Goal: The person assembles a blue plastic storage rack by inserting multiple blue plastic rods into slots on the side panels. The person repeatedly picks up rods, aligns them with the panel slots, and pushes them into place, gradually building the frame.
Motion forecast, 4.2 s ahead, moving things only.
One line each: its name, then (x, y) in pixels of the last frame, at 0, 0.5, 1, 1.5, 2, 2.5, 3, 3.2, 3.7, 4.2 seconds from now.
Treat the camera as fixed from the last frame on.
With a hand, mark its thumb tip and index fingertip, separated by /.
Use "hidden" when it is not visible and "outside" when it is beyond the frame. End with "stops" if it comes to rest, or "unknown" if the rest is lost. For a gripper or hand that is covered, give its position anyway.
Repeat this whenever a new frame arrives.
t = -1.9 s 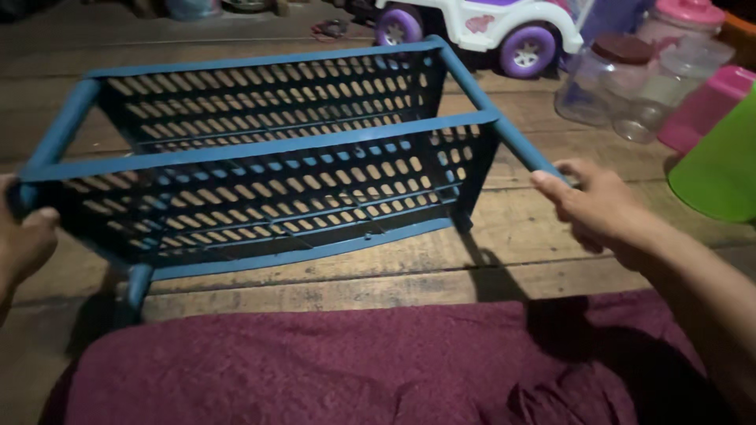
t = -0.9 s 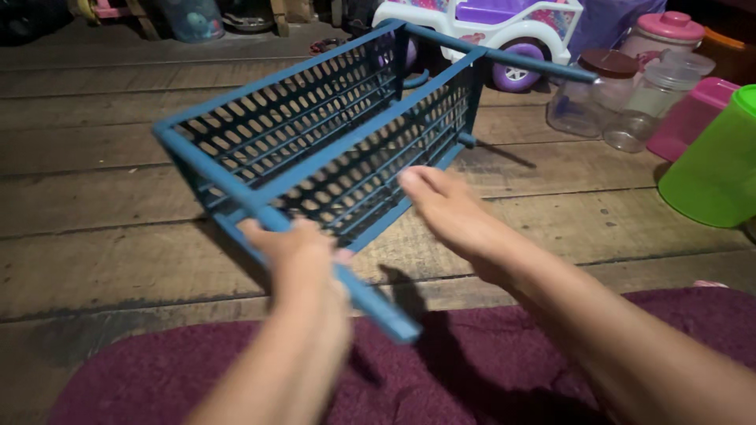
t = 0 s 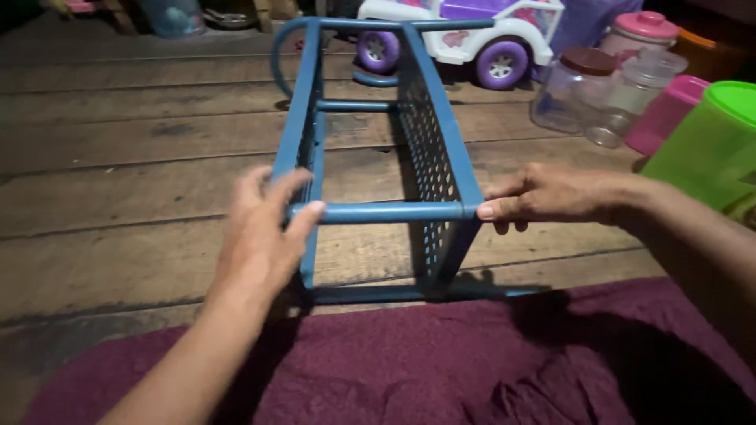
blue plastic storage rack: (372, 159) (387, 155) (389, 162) (384, 158) (401, 149) (423, 136) (433, 150) (430, 151) (429, 150) (412, 149)
blue plastic rod: (387, 213) (420, 229) (440, 241) (452, 243) (512, 238) (487, 219) (490, 221) (487, 222) (468, 232) (435, 251)
blue plastic rod: (489, 239) (595, 205) (615, 213) (611, 207) (645, 186) (644, 189) (654, 187) (653, 187) (646, 198) (639, 191)
left hand: (317, 206)/(298, 177) (356, 258)/(351, 228) (375, 277)/(365, 230) (379, 285)/(370, 226) (339, 270)/(332, 221) (403, 259)/(407, 195) (456, 240)/(474, 218) (493, 241)/(505, 211) (552, 215)/(522, 227) (523, 239)/(504, 229)
right hand: (479, 217)/(480, 225) (458, 190)/(455, 163) (371, 276)/(381, 258) (413, 294)/(403, 290) (446, 265)/(430, 251) (466, 241)/(444, 197) (621, 193)/(616, 219) (623, 177)/(586, 193) (603, 180)/(573, 195) (604, 168)/(575, 189)

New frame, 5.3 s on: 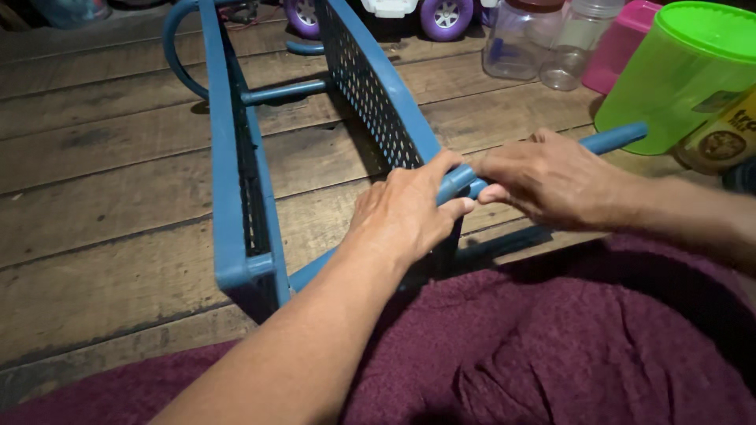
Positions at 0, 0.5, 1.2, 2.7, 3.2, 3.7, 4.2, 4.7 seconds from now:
blue plastic rod: (382, 229) (393, 217) (381, 230) (392, 221) (389, 221) (397, 223) stops
blue plastic rod: (567, 156) (571, 161) (570, 175) (580, 184) (548, 189) (566, 191) (580, 181) (596, 166)
left hand: (470, 205)/(457, 167) (481, 215)/(465, 172) (460, 226)/(452, 182) (479, 237)/(468, 179) (470, 236)/(457, 181) (483, 237)/(476, 171) (475, 237)/(466, 175) (480, 236)/(468, 178)
right hand: (477, 207)/(463, 172) (491, 207)/(497, 192) (484, 215)/(490, 202) (499, 201)/(496, 189) (486, 199)/(501, 216) (487, 242)/(496, 239) (500, 224)/(491, 201) (501, 233)/(490, 197)

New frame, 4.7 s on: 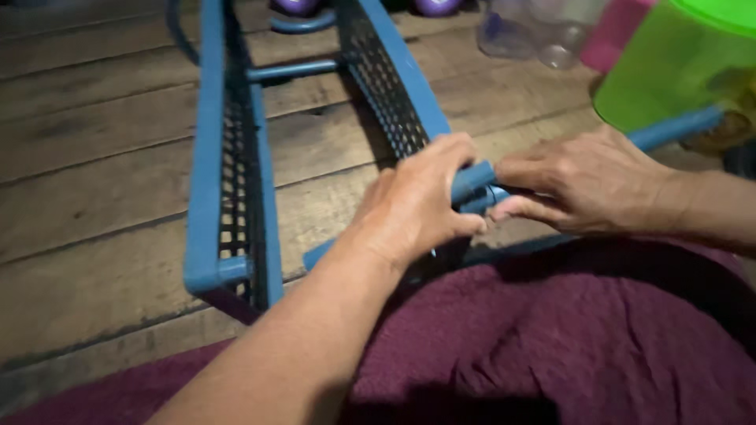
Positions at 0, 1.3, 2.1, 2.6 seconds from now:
blue plastic storage rack: (319, 132) (359, 131) (316, 164) (316, 164)
blue plastic rod: (399, 217) (325, 253) (214, 349) (363, 344)
blue plastic rod: (614, 153) (565, 221) (380, 376) (372, 378)
left hand: (489, 228)/(477, 166) (361, 232)/(343, 212) (233, 254)/(127, 252) (200, 321)/(177, 321)
right hand: (510, 223)/(498, 185) (515, 263)/(489, 220) (340, 405)/(337, 370) (388, 366)/(370, 319)

